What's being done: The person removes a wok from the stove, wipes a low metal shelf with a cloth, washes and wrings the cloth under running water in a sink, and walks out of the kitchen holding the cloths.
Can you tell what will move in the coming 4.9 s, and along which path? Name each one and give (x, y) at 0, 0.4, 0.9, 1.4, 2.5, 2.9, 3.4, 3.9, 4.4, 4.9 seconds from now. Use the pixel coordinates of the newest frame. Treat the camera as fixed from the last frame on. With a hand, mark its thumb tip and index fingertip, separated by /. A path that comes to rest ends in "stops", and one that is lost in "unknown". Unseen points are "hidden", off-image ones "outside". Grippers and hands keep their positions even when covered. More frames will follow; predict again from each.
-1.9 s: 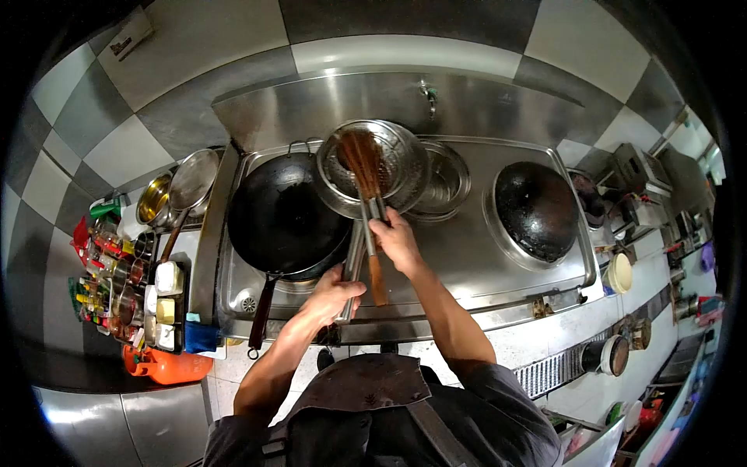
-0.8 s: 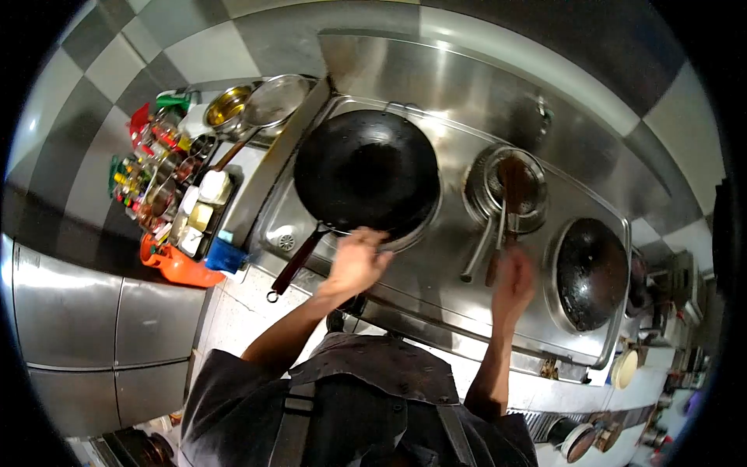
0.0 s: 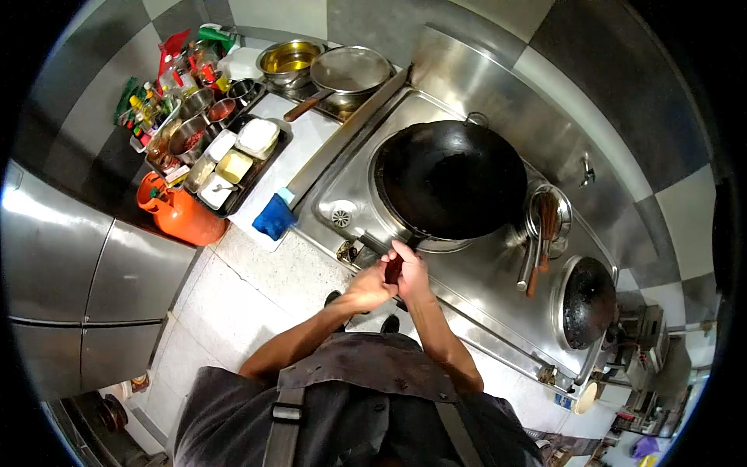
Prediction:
black wok with red handle: (451, 181) (438, 173) (394, 175) (377, 173) (414, 213) (408, 212) (372, 215) (372, 215) hidden hidden
left hand: (395, 286)/(391, 275) (420, 324)/(413, 302) (421, 347)/(418, 327) (416, 349)/(415, 335) (383, 335)/(381, 330) (365, 319)/(367, 317) (318, 301)/(315, 290) (210, 350)/(210, 348) (149, 341)/(153, 342) (135, 388)/(139, 388)
right hand: (397, 241)/(396, 250) (402, 283)/(405, 287) (392, 306)/(400, 302) (387, 311)/(399, 305) (377, 282)/(380, 287) (376, 274)/(388, 283) (325, 288)/(333, 287) (210, 303)/(207, 294) (129, 288)/(127, 284) (106, 366)/(106, 365)

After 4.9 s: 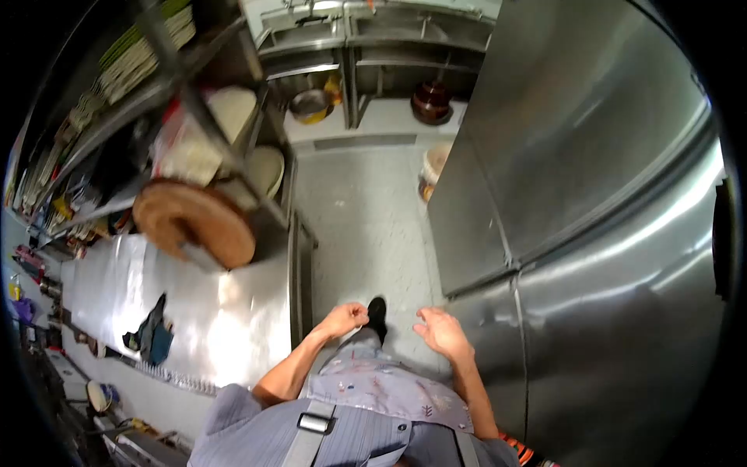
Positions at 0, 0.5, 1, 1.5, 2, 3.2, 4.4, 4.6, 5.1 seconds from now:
left hand: (366, 320)/(364, 318) (401, 196)/(400, 194) (378, 102)/(375, 103) (384, 61)/(383, 62) (417, 32)/(418, 32) (427, 36)/(426, 36) stops
right hand: (419, 326)/(423, 315) (430, 208)/(434, 203) (402, 92)/(403, 92) (415, 76)/(416, 78) (448, 29)/(452, 29) (471, 55)/(471, 57) (475, 62)/(475, 64) stops

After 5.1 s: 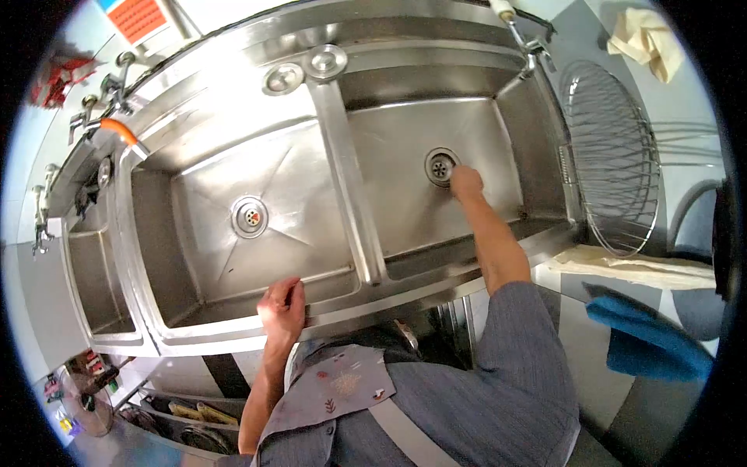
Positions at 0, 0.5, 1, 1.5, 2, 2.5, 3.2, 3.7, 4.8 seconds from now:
left hand: (296, 285)/(295, 280) (309, 303)/(308, 297) (225, 346)/(226, 342) (184, 341)/(184, 338) (179, 332)/(177, 330) (178, 332)/(173, 331) (176, 334)/(170, 333) (179, 333)/(175, 334) (193, 343)/(193, 341)
right hand: (460, 182)/(461, 182) (470, 203)/(468, 203) (424, 406)/(427, 405) (402, 364)/(407, 358) (234, 269)/(235, 265) (241, 225)/(242, 221) (251, 214)/(258, 212) (252, 211)/(256, 208) (382, 383)/(386, 380)

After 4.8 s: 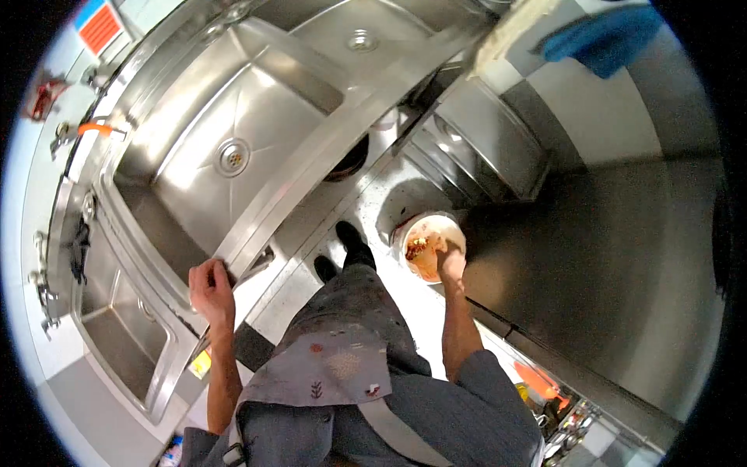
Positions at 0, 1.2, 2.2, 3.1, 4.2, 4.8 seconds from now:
left hand: (217, 265)/(217, 263) (220, 262)/(220, 262) (413, 349)/(421, 339) (497, 372)/(494, 366) (515, 444)/(516, 442) outside
right hand: (443, 243)/(445, 240) (442, 258)/(444, 253) (422, 400)/(420, 400) (493, 443)/(491, 441) outside outside

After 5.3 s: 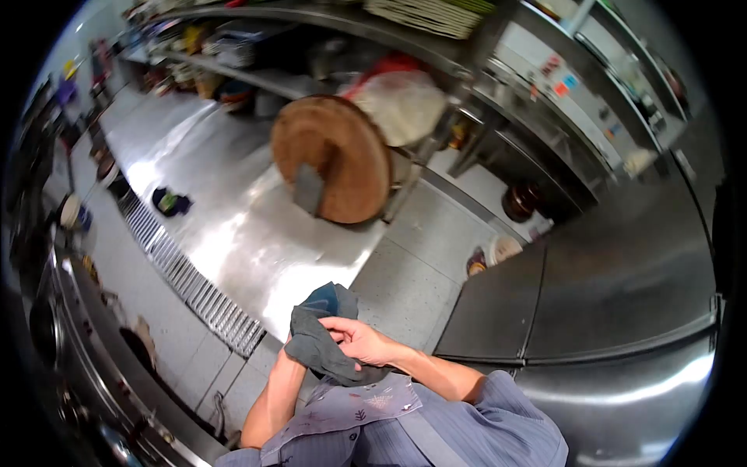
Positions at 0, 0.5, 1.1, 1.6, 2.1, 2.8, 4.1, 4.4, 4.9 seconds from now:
teal and grey cloths: (323, 335) (489, 242) (551, 203) (564, 150) (573, 165) (601, 199) (589, 259) (592, 239) (597, 249)
left hand: (337, 325)/(336, 320) (449, 253)/(451, 249) (532, 221)/(536, 212) (544, 172)/(548, 171) (559, 167)/(564, 165) (571, 174)/(575, 176) (570, 225)/(569, 222) stops
right hand: (329, 348)/(312, 324) (449, 284)/(441, 284) (505, 231)/(498, 227) (540, 176)/(544, 172) (557, 183)/(560, 184) (594, 220)/(592, 222) (565, 270)/(561, 275) (571, 239)/(567, 242) (582, 262)/(581, 271)

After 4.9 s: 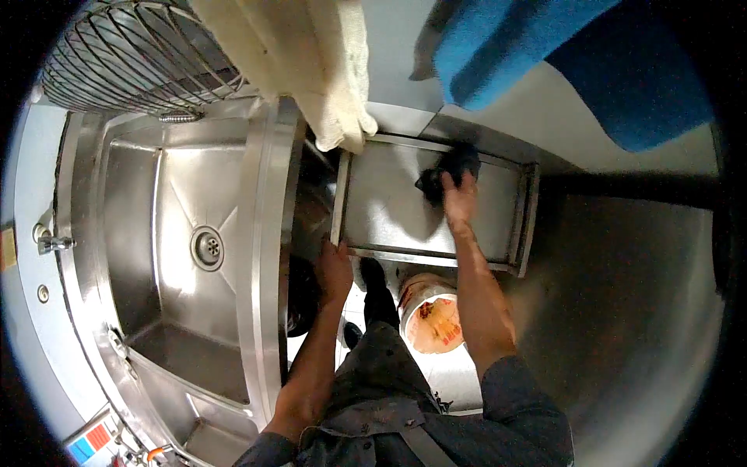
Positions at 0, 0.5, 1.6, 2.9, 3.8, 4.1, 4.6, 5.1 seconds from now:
teal and grey cloths: (449, 173) (379, 203) (428, 236) (415, 230) (366, 257) (354, 342) (352, 392) (349, 400)
left hand: (344, 245)/(331, 240) (344, 246)/(327, 235) (343, 241)/(330, 235) (344, 240)/(333, 243) (347, 253)/(320, 246) (356, 331)/(344, 321) (349, 365)/(352, 362) (347, 375)/(349, 371)
right hand: (441, 176)/(457, 168) (370, 245)/(373, 236) (453, 261)/(459, 245) (420, 245)/(434, 223) (356, 298)/(361, 282) (353, 364)/(352, 352) (337, 425)/(347, 413) (336, 421)/(343, 408)

